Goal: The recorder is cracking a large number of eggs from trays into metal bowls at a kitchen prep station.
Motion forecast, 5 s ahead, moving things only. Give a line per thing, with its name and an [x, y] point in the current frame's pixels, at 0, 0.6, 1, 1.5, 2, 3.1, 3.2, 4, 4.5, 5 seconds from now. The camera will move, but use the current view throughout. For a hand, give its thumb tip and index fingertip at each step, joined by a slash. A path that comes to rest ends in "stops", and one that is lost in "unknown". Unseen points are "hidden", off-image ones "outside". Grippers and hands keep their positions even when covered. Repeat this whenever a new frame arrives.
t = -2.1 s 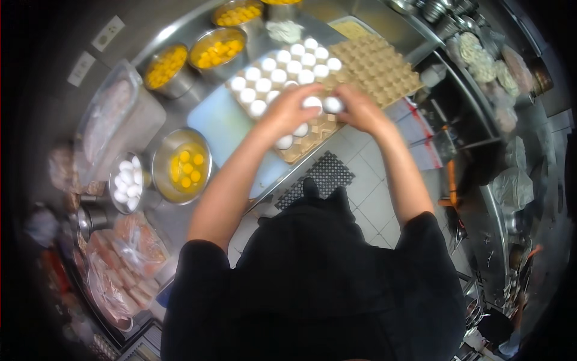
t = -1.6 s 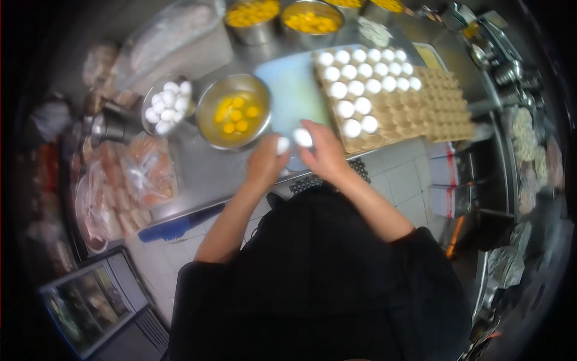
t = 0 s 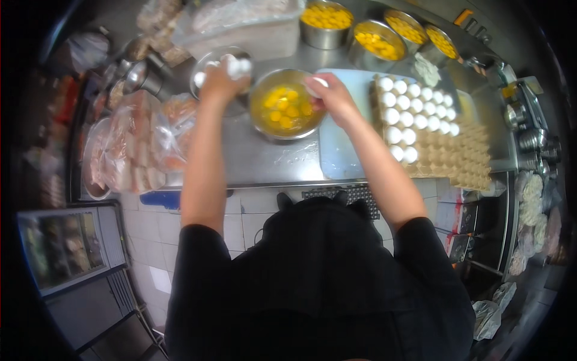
white egg: [318, 87] [288, 88] [203, 76] hidden hidden hidden hidden hidden hidden hidden
white egg: [394, 135] [394, 135] [394, 135] [394, 134] [389, 126] [298, 110] [296, 106] [223, 61] hidden hidden
white egg: [410, 155] [410, 155] [410, 155] [408, 156] [426, 156] [320, 111] [314, 107] [304, 93] [294, 89] [290, 87]
left hand: [253, 71]/[233, 58] [294, 97]/[295, 80] [208, 79]/[194, 63] [392, 141]/[401, 130] [385, 129]/[396, 113] [295, 98]/[304, 112] [291, 95]/[301, 108] [242, 63]/[221, 48] [295, 98]/[298, 84] [293, 92]/[298, 79]
right hand: [308, 80]/[313, 75] [287, 80]/[297, 75] [270, 86]/[282, 68] [412, 165]/[408, 149] [426, 166]/[433, 148] [310, 115]/[312, 101] [303, 112]/[305, 100] [306, 78]/[300, 85] [291, 80]/[300, 82] [289, 83]/[304, 81]

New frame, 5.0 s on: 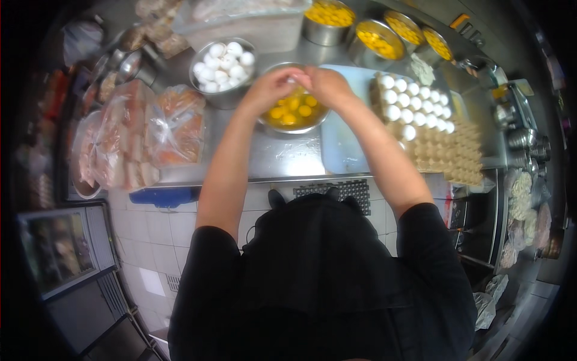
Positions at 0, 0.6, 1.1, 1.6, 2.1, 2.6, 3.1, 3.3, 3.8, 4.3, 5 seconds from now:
white egg: [294, 80] [198, 60] hidden hidden hidden hidden hidden hidden hidden hidden hidden
white egg: [393, 113] [393, 113] [392, 114] [369, 101] [332, 151] [308, 110] [299, 85] [279, 58] hidden hidden hidden
white egg: [419, 118] [419, 118] [418, 119] [419, 129] [351, 143] [337, 117] [324, 78] [320, 73] [302, 88] [293, 76] hidden
left hand: [296, 86]/[301, 73] [206, 57]/[189, 42] [389, 121]/[397, 110] [371, 114]/[369, 96] [336, 157]/[330, 141] [308, 100]/[312, 110] [309, 84]/[306, 91] [292, 62]/[282, 60] [303, 95]/[303, 81] [295, 86]/[298, 67] [336, 80]/[331, 66]
right hand: [293, 76]/[307, 76] [254, 88]/[264, 61] [421, 128]/[416, 113] [414, 140]/[418, 119] [348, 149]/[356, 132] [329, 119]/[330, 106] [317, 89]/[308, 71] [309, 74]/[316, 57] [302, 72]/[299, 90] [284, 70]/[303, 70] [400, 109]/[405, 109]

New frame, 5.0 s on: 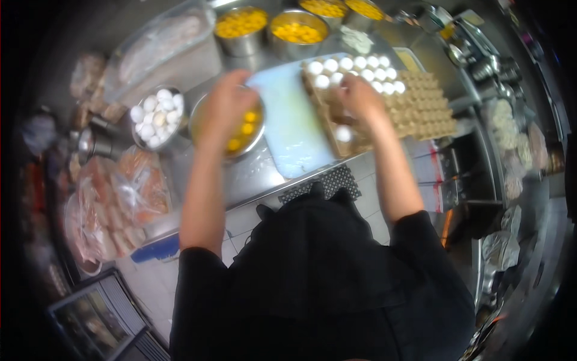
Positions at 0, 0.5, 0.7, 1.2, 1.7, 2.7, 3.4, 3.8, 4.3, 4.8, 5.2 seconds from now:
white egg: [343, 134] [344, 125] [287, 125] [284, 153] [234, 125] [144, 109] hidden hidden hidden hidden hidden
white egg: [360, 105] [365, 101] [340, 127] [300, 137] [267, 111] [237, 103] [220, 100] [146, 117] hidden hidden hidden
white egg: [345, 94] [345, 94] [345, 94] [345, 94] [345, 94] [345, 94] [345, 94] [345, 94] [349, 92] [310, 87] [284, 158]
white egg: [375, 88] [375, 88] [375, 88] [375, 88] [375, 88] [375, 88] [375, 88] [375, 88] [375, 88] [382, 84] [293, 136]
left hand: [256, 90]/[248, 78] [344, 133]/[345, 117] [294, 138]/[291, 119] [291, 157]/[277, 145] [228, 114]/[241, 123] [170, 104]/[149, 96] [226, 112]/[221, 90] [154, 117]/[138, 104] [345, 101]/[350, 86] [313, 96]/[311, 82] [290, 164]/[279, 150]
right hand: [335, 89]/[343, 87] [368, 101]/[363, 94] [341, 137]/[335, 114] [299, 145]/[302, 122] [260, 115]/[258, 104] [225, 98]/[229, 99] [207, 98]/[225, 86] [189, 118]/[196, 89] [380, 94]/[373, 80] [377, 93]/[377, 74] [293, 146]/[292, 125]

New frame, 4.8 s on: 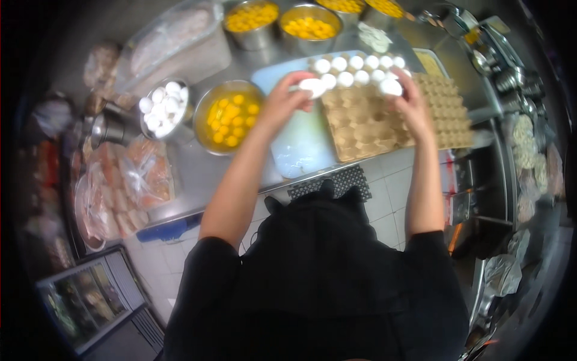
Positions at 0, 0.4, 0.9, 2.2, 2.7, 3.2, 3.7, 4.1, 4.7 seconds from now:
white egg: [311, 88] [284, 157] [273, 141] [169, 85] [169, 85] [169, 85] hidden hidden hidden
white egg: [390, 88] [293, 136] [295, 119] [236, 106] [229, 110] [222, 106] [161, 98] hidden hidden
white egg: [362, 78] [362, 78] [362, 78] [362, 78] [362, 78] [362, 78] [362, 78] [362, 78] [378, 73]
left hand: [315, 97]/[315, 82] [291, 163]/[280, 149] [284, 144]/[276, 133] [185, 92]/[180, 83] [235, 117]/[233, 100] [227, 115]/[228, 96] [173, 103]/[166, 87] [203, 79]/[197, 65] [376, 83]/[379, 72]
right hand: [385, 97]/[387, 76] [294, 146]/[294, 125] [290, 127]/[294, 110] [236, 88]/[237, 100] [221, 98]/[234, 107] [219, 102]/[239, 95] [169, 97]/[182, 71] [267, 87]/[272, 67] [409, 91]/[408, 87]

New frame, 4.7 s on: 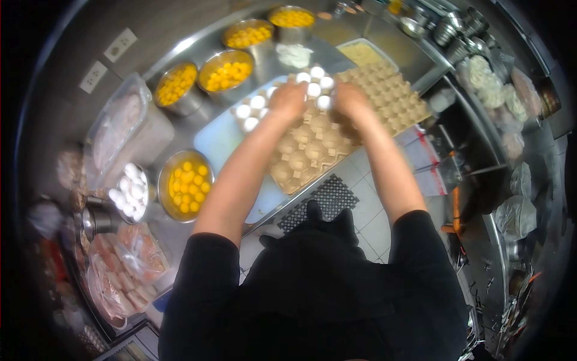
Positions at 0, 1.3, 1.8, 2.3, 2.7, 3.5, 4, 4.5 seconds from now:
white egg: [298, 94] [186, 191] [169, 182] hidden hidden hidden hidden hidden
white egg: [337, 98] [193, 185] [179, 177] [177, 183] [169, 187] hidden hidden hidden
white egg: [279, 108] [279, 108] [279, 108] [279, 108] [279, 108] hidden hidden [214, 152]
white egg: [326, 83] [326, 83] [326, 83] [326, 83] [326, 83] [326, 83] [327, 81] [333, 73]
left hand: [303, 103]/[302, 91] [182, 184]/[194, 189] [174, 177]/[171, 171] [159, 183]/[153, 171] [183, 189]/[177, 172] [166, 139]/[154, 129] [288, 111]/[290, 100] [218, 159]/[215, 144]
right hand: [338, 95]/[337, 90] [194, 189]/[190, 176] [187, 178]/[173, 167] [174, 166]/[179, 177] [170, 178]/[179, 170] [254, 110]/[261, 95] [325, 84]/[330, 75] [342, 74]/[339, 62]

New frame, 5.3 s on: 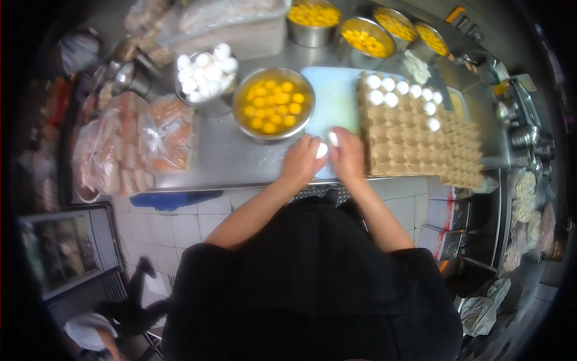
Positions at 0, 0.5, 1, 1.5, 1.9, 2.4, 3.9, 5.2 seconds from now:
white egg: [321, 151] [275, 107] [250, 67] [228, 65] [228, 65] hidden hidden hidden
white egg: [334, 138] [293, 100] [289, 77] [281, 90] [280, 85] [216, 51] hidden hidden
white egg: [391, 99] [391, 99] [391, 99] [391, 99] [391, 99] [391, 99] [317, 132] [276, 105]
white egg: [434, 125] [434, 125] [434, 125] [434, 125] [434, 125] [434, 125] [348, 144] [295, 103]
left hand: [324, 158]/[318, 141] [275, 94]/[282, 105] [263, 70]/[259, 67] [272, 83]/[271, 68] [273, 93]/[281, 76] [221, 65]/[220, 44] [323, 142]/[318, 124] [274, 92]/[282, 109]
right hand: [332, 144]/[336, 127] [283, 106]/[286, 93] [282, 81]/[283, 68] [282, 74]/[277, 91] [268, 79]/[280, 80] [212, 57]/[231, 46] [342, 150]/[349, 131] [285, 107]/[286, 95]

